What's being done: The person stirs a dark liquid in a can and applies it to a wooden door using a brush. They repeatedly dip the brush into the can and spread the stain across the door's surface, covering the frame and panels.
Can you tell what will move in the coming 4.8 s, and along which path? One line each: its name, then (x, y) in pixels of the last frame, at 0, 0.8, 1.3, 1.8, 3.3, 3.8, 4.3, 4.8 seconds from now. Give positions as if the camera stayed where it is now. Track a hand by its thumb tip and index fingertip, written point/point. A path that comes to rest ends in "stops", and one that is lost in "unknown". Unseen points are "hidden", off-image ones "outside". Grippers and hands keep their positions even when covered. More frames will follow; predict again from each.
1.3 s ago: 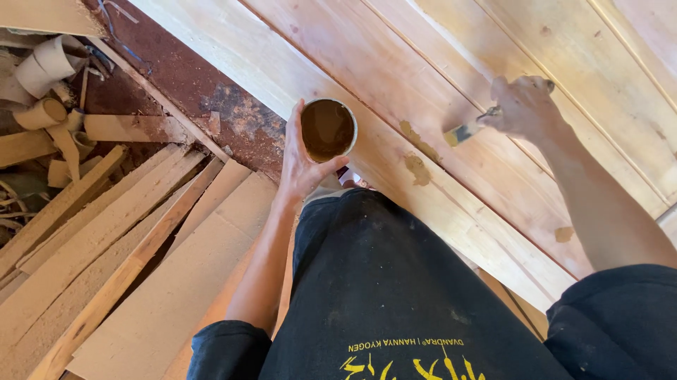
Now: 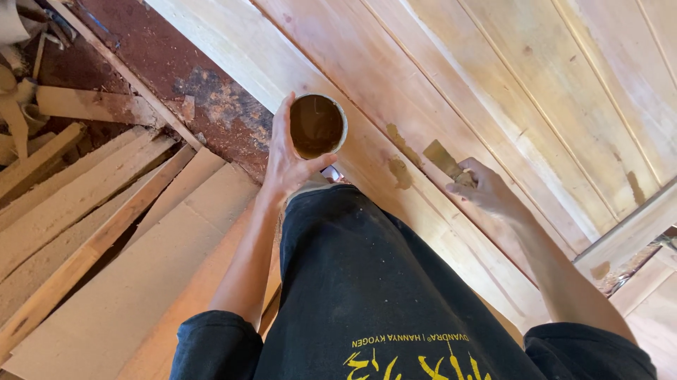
putty knife with dark handle: (459, 174) (461, 135) (461, 134) (457, 135) (432, 165) (460, 186) (430, 154) (430, 155)
right hand: (446, 185)/(455, 174) (448, 146)/(451, 140) (447, 145)/(452, 140) (444, 146)/(450, 141) (423, 162)/(434, 159) (451, 185)/(461, 182) (424, 152)/(432, 147) (421, 153)/(440, 151)

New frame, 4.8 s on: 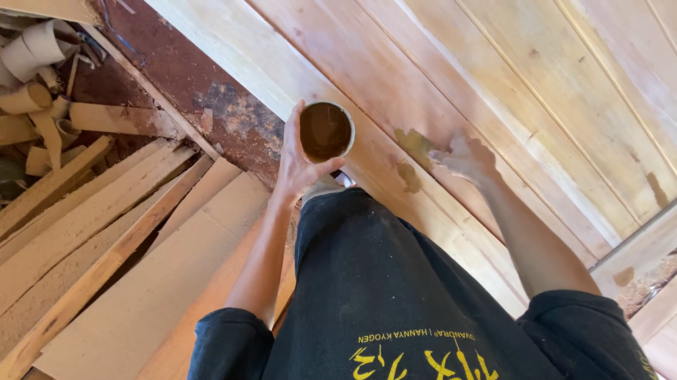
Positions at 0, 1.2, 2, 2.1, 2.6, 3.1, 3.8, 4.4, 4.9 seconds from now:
putty knife with dark handle: (440, 158) (451, 168) (484, 199) (491, 207) (487, 208) (494, 208) (495, 223) (491, 206) (499, 171)
right hand: (431, 157)/(449, 154) (442, 166)/(456, 167) (473, 197)/(487, 196) (483, 205)/(496, 207) (477, 205)/(492, 204) (486, 207)/(491, 209) (512, 201)/(480, 213) (490, 205)/(487, 209) (480, 182)/(495, 178)

